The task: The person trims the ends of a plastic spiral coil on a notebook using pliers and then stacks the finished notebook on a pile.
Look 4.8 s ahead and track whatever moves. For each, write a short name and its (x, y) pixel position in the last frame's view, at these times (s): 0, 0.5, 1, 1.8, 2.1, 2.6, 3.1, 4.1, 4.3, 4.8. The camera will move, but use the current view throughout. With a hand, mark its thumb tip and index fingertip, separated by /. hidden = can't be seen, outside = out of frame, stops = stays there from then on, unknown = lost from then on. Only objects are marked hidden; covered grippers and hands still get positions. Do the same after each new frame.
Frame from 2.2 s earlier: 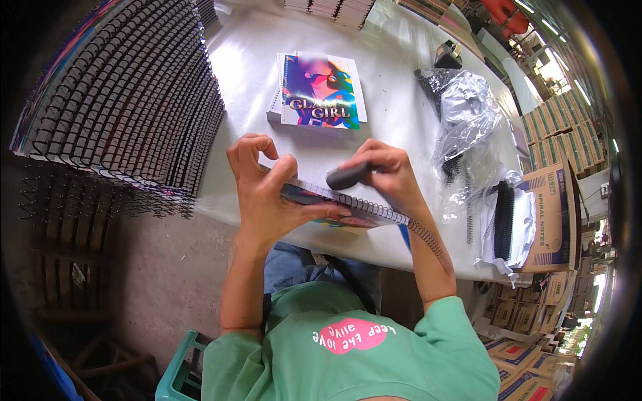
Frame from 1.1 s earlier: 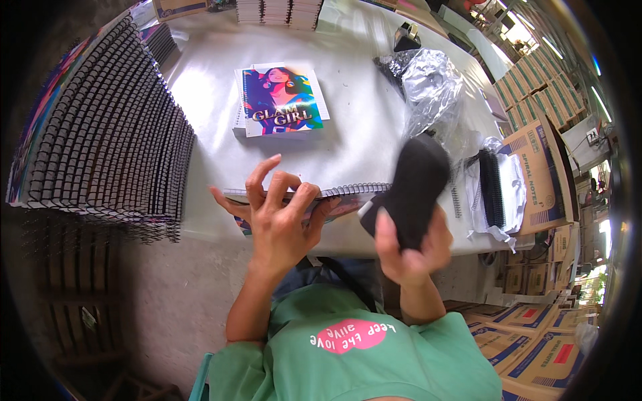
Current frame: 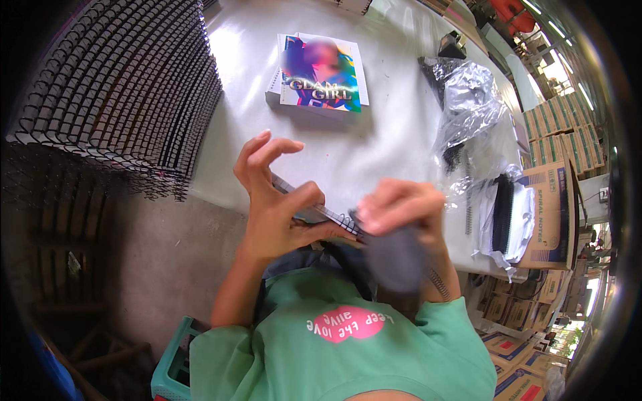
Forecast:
spiral-bound Glam Girl notebook: (326, 218) (330, 209) (339, 206) (331, 175) (346, 170) (354, 171) (336, 208) (348, 204) (346, 204) (356, 206)
black rubber coil-spinning pad: (391, 251) (373, 176) (393, 120) (350, 136) (350, 136) (350, 136) (350, 136) (419, 208) (407, 210) (343, 164)
blue-handled pliers: (409, 216) (409, 216) (409, 216) (384, 219) (365, 200) (359, 204) (407, 164) hidden hidden (387, 197)
left hand: (348, 233)/(307, 204) (340, 220)/(303, 182) (333, 210)/(312, 185) (325, 177)/(315, 170) (321, 176)/(318, 168) (322, 178)/(318, 168) (327, 205)/(300, 171) (347, 203)/(321, 167) (343, 200)/(321, 169) (344, 195)/(291, 146)
right hand: (382, 208)/(370, 199) (366, 184)/(356, 172) (387, 156)/(390, 123) (371, 232)/(388, 195) (356, 220)/(365, 178) (355, 216)/(367, 181) (401, 178)/(410, 156) (376, 203)/(370, 182) (361, 189)/(354, 175) (353, 172)/(340, 155)

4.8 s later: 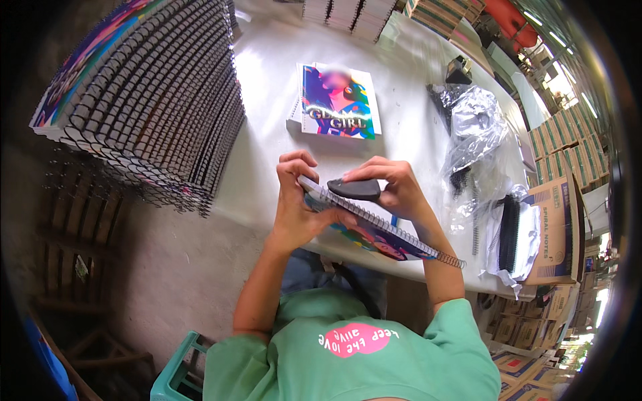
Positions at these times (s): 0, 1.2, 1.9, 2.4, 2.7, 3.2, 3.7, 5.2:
spiral-bound Glam Girl notebook: (366, 227) (325, 159) (337, 158) (335, 161) (370, 192) hidden (108, 52) (111, 43)
black rubber coil-spinning pad: (355, 188) (379, 162) stops
blue-handled pliers: (394, 219) (396, 204) (343, 221) (404, 226) (418, 229) stops
unbound Glam Girl notebook: (338, 102) (338, 102) (338, 102) (338, 102) (338, 102) (338, 102) (338, 102) (357, 92)
left hand: (356, 217)/(309, 172) (307, 193)/(293, 175) (309, 195)/(307, 173) (254, 190)/(249, 162) (168, 277)/(77, 228) unknown
right hand: (364, 195)/(353, 180) (389, 221)/(410, 199) (334, 247)/(332, 211) (390, 234)/(403, 208) (456, 173)/(542, 130) unknown

